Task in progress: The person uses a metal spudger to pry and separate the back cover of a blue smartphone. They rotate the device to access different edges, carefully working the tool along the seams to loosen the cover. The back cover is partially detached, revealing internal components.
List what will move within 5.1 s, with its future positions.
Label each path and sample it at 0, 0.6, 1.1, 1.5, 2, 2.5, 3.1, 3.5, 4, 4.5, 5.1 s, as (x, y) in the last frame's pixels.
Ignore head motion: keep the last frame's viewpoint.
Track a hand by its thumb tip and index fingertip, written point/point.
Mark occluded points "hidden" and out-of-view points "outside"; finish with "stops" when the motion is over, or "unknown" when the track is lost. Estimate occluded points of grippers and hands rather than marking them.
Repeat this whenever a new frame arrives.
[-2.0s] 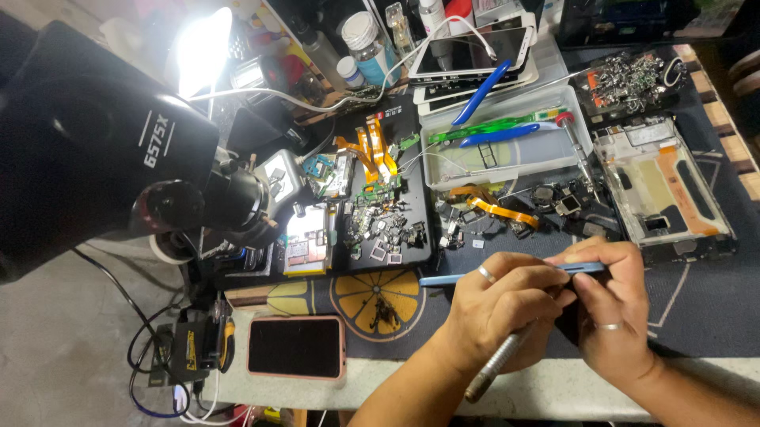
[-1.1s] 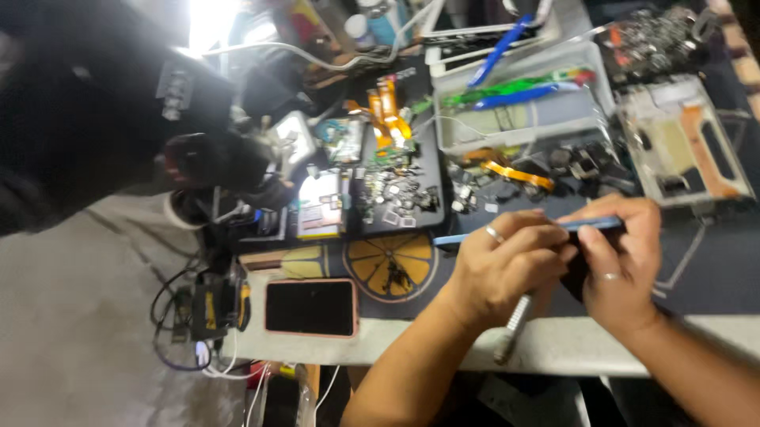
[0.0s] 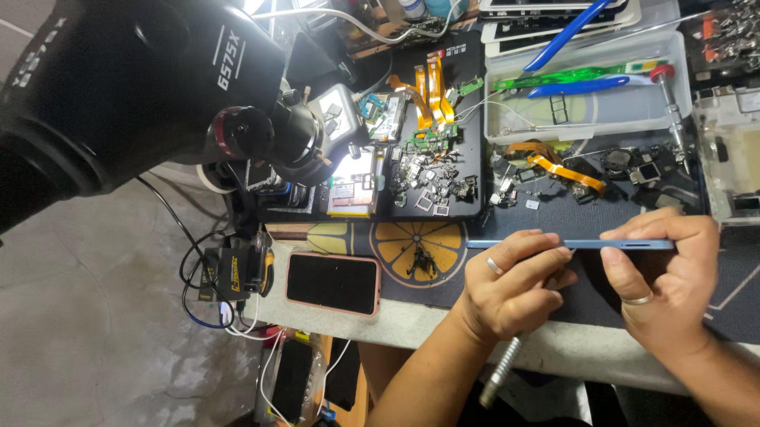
blue smartphone: (570, 244) (571, 245) (571, 249) (572, 246) (571, 246) (569, 247) (567, 248) (555, 246) (549, 249) stops
metal knife tool with ribbed handle: (517, 342) (538, 358) (496, 313) (518, 343) (504, 324) (502, 328) (505, 330) (526, 325) (523, 315) (527, 312) (531, 302)
left hand: (577, 270)/(547, 289) (584, 278)/(562, 300) (572, 264)/(540, 280) (579, 270)/(547, 291) (570, 264)/(538, 291) (574, 269)/(537, 290) (578, 274)/(541, 292) (594, 271)/(568, 276) (599, 270)/(569, 274) (605, 271)/(578, 275) (604, 269)/(583, 273)
right hand: (606, 250)/(650, 237) (605, 251)/(648, 238) (606, 254)/(648, 241) (607, 252)/(648, 239) (605, 255)/(644, 241) (624, 254)/(641, 235) (631, 254)/(638, 241) (610, 248)/(620, 233) (626, 246)/(611, 235) (626, 248)/(612, 230) (625, 253)/(614, 234)

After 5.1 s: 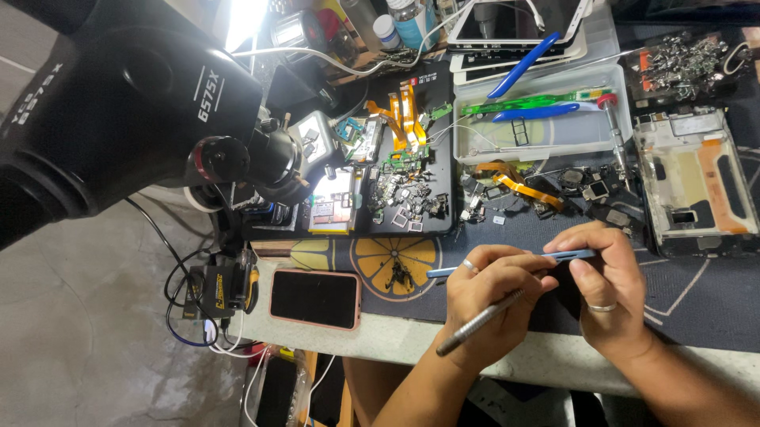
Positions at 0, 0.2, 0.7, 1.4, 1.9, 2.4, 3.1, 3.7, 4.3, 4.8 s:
metal knife tool with ribbed handle: (490, 312) (495, 299) (500, 304) (503, 352) (496, 341) (497, 341) (500, 325) (526, 371) (531, 375) (519, 366)
left hand: (555, 280)/(535, 284) (555, 274)/(531, 273) (561, 268)/(538, 272) (558, 278)/(536, 294) (562, 283)/(535, 290) (562, 284)/(536, 291) (566, 279)/(544, 288) (569, 285)/(556, 303) (565, 298)/(554, 304) (560, 284)/(545, 300)

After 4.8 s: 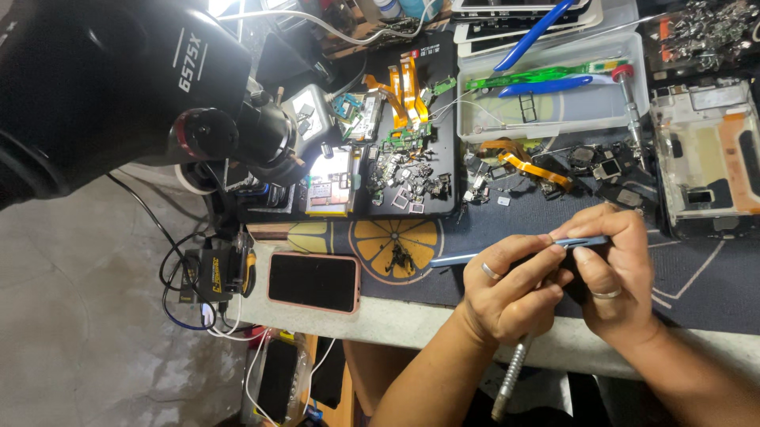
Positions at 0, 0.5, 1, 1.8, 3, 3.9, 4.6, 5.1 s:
metal knife tool with ribbed handle: (522, 350) (511, 352) (409, 276) (491, 35) (512, 22) (522, 43) (675, 20) outside
long thin metal spudger: (595, 34) (595, 34) (595, 34) (595, 34) (595, 34) (589, 36) (669, 19) outside
left hand: (566, 267)/(551, 283) (566, 277)/(540, 291) (445, 242)/(448, 247) (506, 43)/(479, 56) (501, 37)/(490, 33) (517, 61)/(497, 54) (642, 14)/(639, 20) outside
right hand: (584, 248)/(585, 232) (581, 256)/(583, 239) (576, 252)/(583, 242) (575, 245)/(582, 232) (570, 250)/(579, 239) (570, 249)/(577, 238) (567, 245)/(573, 236) (569, 242)/(575, 234)

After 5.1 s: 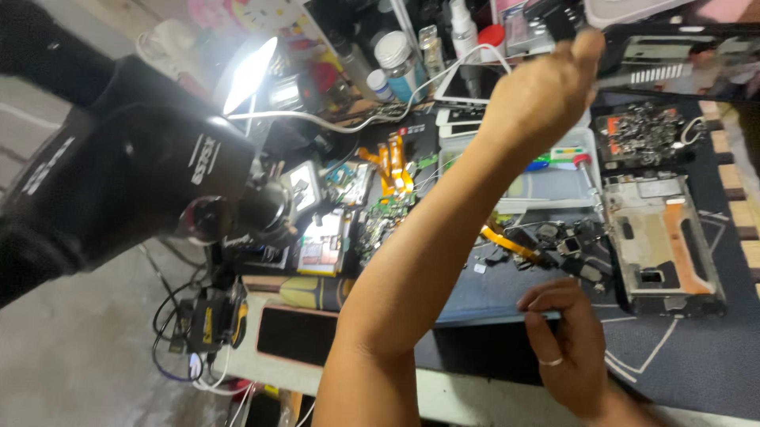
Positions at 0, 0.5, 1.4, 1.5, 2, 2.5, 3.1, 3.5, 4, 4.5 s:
blue smartphone: (487, 311) (485, 322) (485, 320) (483, 321) (484, 319) (485, 313) (490, 311) (501, 313) (487, 313) (503, 331)
metal knife tool with ribbed handle: (617, 81) (408, 144) (397, 240) (391, 251) (388, 259) (383, 259) (406, 315) (441, 313) (382, 356) (450, 389)
long thin metal spudger: (606, 101) (481, 218) (490, 286) (487, 286) (495, 290) (494, 287) (538, 321) (577, 311) (585, 313) (606, 327)
left hand: (592, 72)/(582, 56) (445, 167)/(443, 158) (437, 233)/(438, 222) (431, 234)/(438, 225) (448, 250)/(440, 232) (434, 248)/(425, 233) (445, 301)/(441, 306) (481, 313)/(473, 294) (390, 337)/(437, 320) (491, 337)/(484, 332)
right hand: (532, 314)/(537, 308) (547, 301)/(556, 293) (532, 306)/(534, 305) (533, 305)/(533, 304) (535, 305)/(537, 305) (538, 299)/(541, 296) (528, 312)/(527, 278) (554, 307)/(553, 290) (552, 307)/(559, 297) (580, 324)/(589, 318)

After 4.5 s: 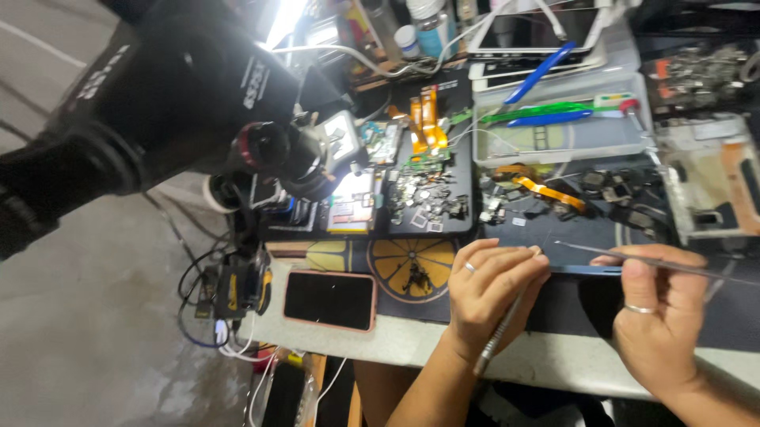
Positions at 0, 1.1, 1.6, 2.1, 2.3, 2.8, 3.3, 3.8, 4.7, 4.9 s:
metal knife tool with ribbed handle: (505, 320) (526, 323) (527, 327) (519, 291) (523, 306) (530, 322) stops
long thin metal spudger: (659, 263) (713, 260) (711, 263) (709, 279) (710, 290) (705, 326) (704, 336) (703, 339) (704, 337) (699, 341)
left hand: (546, 269)/(543, 259) (550, 270)/(551, 262) (552, 269)/(551, 264) (574, 279)/(564, 258) (589, 294)/(576, 277) (593, 315)/(578, 301) stops
right hand: (629, 264)/(638, 258) (671, 259)/(669, 243) (663, 269)/(647, 266) (662, 275)/(663, 268) (662, 289)/(668, 272) (663, 315)/(668, 304) (658, 312)/(668, 301) (651, 315)/(659, 308) (657, 315)/(664, 303) (650, 319)/(666, 304)

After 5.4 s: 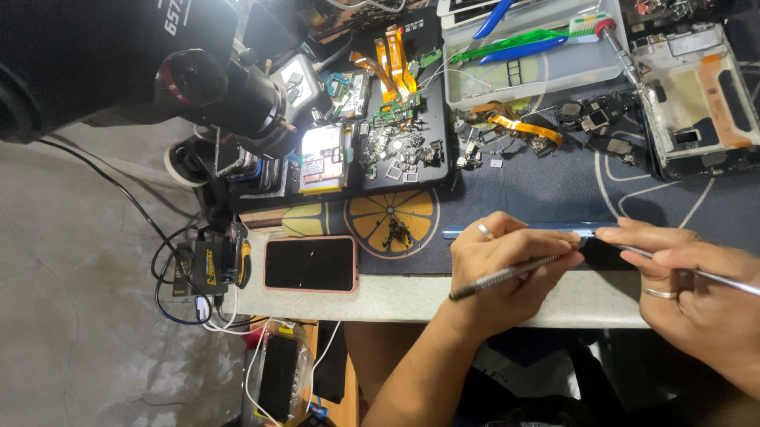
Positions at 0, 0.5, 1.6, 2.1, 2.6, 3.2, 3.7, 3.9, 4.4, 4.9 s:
metal knife tool with ribbed handle: (517, 269) (521, 308) (516, 306) (518, 301) (522, 304) (511, 301) (511, 299) (511, 297) (518, 314) (520, 315)
long thin metal spudger: (691, 270) (696, 265) (692, 265) (694, 255) (682, 310) (686, 284) (685, 283) (685, 283) (685, 281) (694, 267)
left hand: (580, 262)/(562, 252) (583, 271)/(565, 267) (582, 269)/(564, 264) (586, 266)/(564, 262) (582, 268)/(563, 263) (580, 272)/(556, 263) (579, 270)/(556, 263) (578, 269)/(555, 262) (582, 270)/(566, 265) (585, 269)/(567, 264)
right hand: (637, 256)/(658, 237) (642, 249)/(666, 237) (644, 260)/(660, 241) (636, 249)/(639, 235) (628, 276)/(641, 266) (632, 255)/(645, 248) (629, 252)/(644, 251) (629, 251)/(640, 250) (628, 248)/(651, 240) (641, 254)/(664, 233)

